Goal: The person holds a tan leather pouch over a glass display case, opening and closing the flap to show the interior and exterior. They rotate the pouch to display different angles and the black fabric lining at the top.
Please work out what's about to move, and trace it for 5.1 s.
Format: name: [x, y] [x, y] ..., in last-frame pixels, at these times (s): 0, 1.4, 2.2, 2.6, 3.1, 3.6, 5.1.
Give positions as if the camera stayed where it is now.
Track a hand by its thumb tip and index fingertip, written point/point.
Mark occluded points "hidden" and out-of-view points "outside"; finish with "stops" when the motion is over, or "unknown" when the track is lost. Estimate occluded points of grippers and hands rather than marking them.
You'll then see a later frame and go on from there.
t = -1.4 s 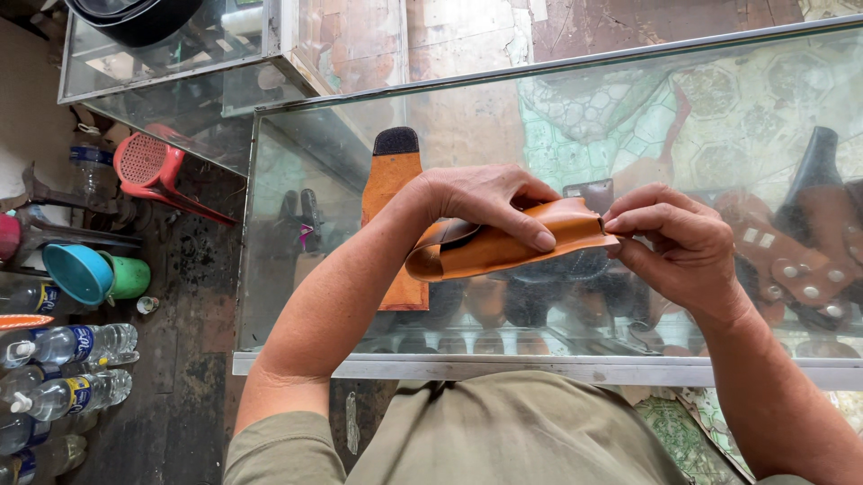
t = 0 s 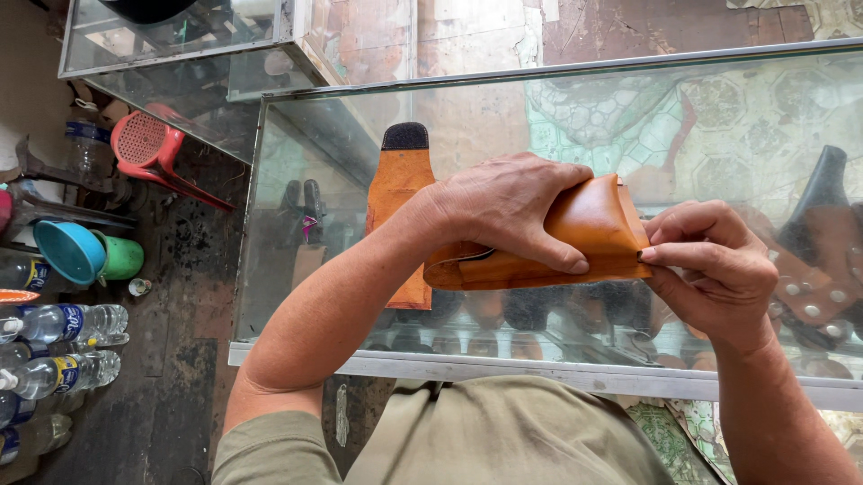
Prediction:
tan leather pouch with flap: [560, 240] [569, 226] [562, 228] [566, 232] [531, 236] [521, 224] [533, 228]
left hand: [582, 269]/[561, 211] [574, 260]/[578, 184] [568, 264]/[582, 182] [575, 269]/[592, 184] [571, 245]/[568, 210] [569, 218]/[537, 216] [574, 232]/[568, 215]
right hand: [642, 263]/[649, 255] [642, 252]/[643, 242] [631, 261]/[650, 222] [630, 268]/[649, 206] [625, 231]/[630, 217] [641, 202]/[630, 197] [662, 211]/[637, 209]

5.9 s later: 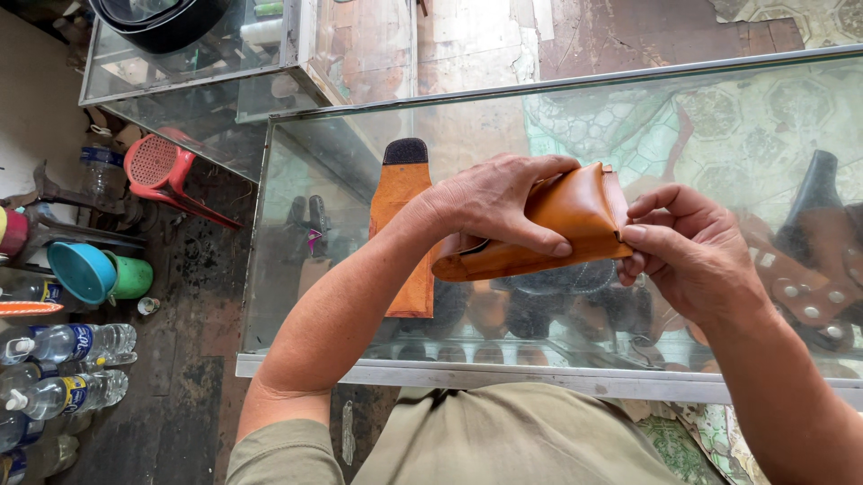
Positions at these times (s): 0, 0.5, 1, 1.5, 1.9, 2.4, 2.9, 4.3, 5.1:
tan leather pouch with flap: [546, 225] [537, 210] [531, 227] [535, 231] [535, 230] [541, 233] [565, 207] [563, 239] [557, 240]
left hand: [564, 251]/[583, 173] [579, 209]/[604, 196] [592, 260]/[597, 219] [597, 258]/[579, 259] [597, 255]/[579, 261] [561, 241]/[555, 217] [492, 220]/[502, 188] [551, 259]/[527, 209] [462, 223]/[475, 197]
right hand: [627, 234]/[636, 218] [622, 243]/[621, 226] [606, 244]/[604, 239] [613, 264]/[616, 256] [615, 266]/[611, 261] [622, 252]/[619, 251] [650, 184]/[651, 179] [585, 265]/[594, 208] [575, 279]/[585, 210]

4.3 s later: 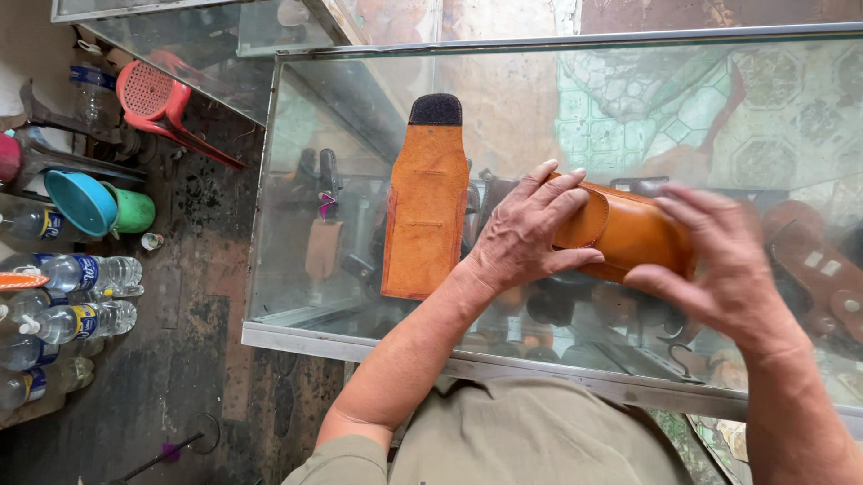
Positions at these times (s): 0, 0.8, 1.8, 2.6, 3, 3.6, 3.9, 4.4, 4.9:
tan leather pouch with flap: [623, 234] [613, 233] [628, 229] [640, 236] [640, 238] [644, 239] [639, 235] [640, 221] [644, 216]
left hand: [603, 255]/[584, 194] [502, 201]/[522, 172] [554, 212]/[559, 200] [592, 224]/[592, 190] [587, 223]/[589, 196] [582, 222]/[582, 193] [582, 210]/[583, 191] [581, 197]/[583, 182] [586, 193]/[586, 177]
right hand: [642, 264]/[666, 200] [625, 277]/[653, 201] [793, 209]/[785, 189] [749, 249]/[733, 218] [751, 243]/[747, 213] [731, 260]/[730, 218] [735, 246]/[736, 206] [746, 221]/[740, 188] [738, 211]/[743, 186]

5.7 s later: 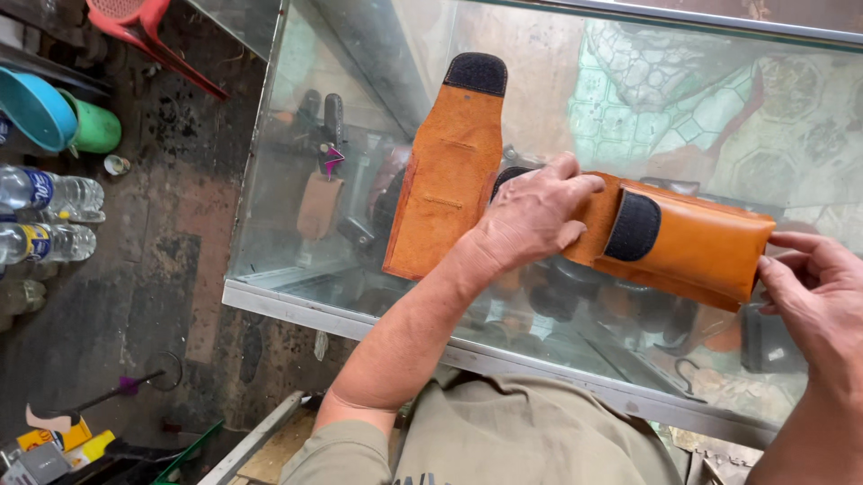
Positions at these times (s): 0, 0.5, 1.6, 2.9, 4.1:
tan leather pouch with flap: [677, 244] [661, 233] [661, 231] [692, 242] [659, 236]
left hand: [570, 227]/[596, 186] [550, 206]/[564, 166] [556, 208]/[553, 174] [625, 252]/[609, 242] [600, 190]/[590, 176]
right hand: [761, 257]/[766, 236] [670, 283]/[698, 227] [671, 281]/[694, 233] [762, 316]/[774, 301] [590, 252]/[616, 226]

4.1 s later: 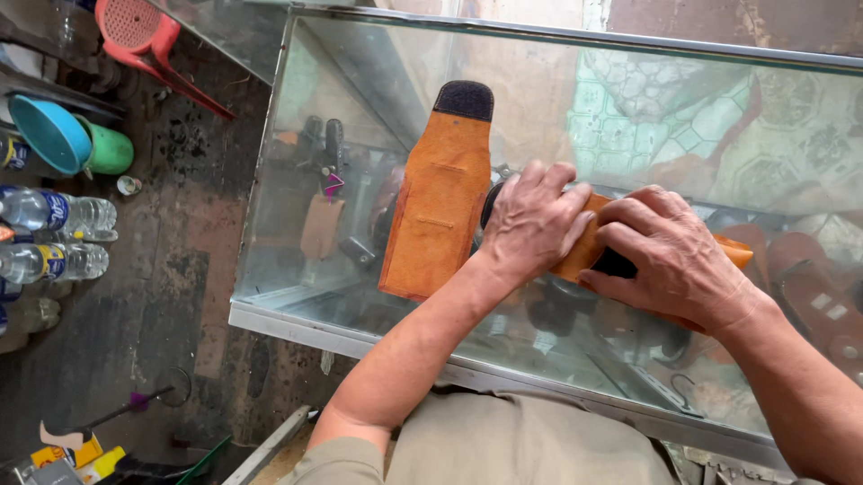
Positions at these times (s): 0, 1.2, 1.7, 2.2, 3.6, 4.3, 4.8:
tan leather pouch with flap: [645, 256] [638, 308] [659, 291] [636, 314] hidden hidden hidden
left hand: [588, 211]/[577, 198] [681, 333]/[616, 313] [630, 261]/[609, 244] [385, 344]/[369, 324] outside outside outside
right hand: [579, 272]/[602, 246] [683, 297]/[720, 316] [645, 265]/[674, 256] [526, 286]/[540, 249] [47, 463]/[59, 459] [19, 479]/[37, 469] unknown

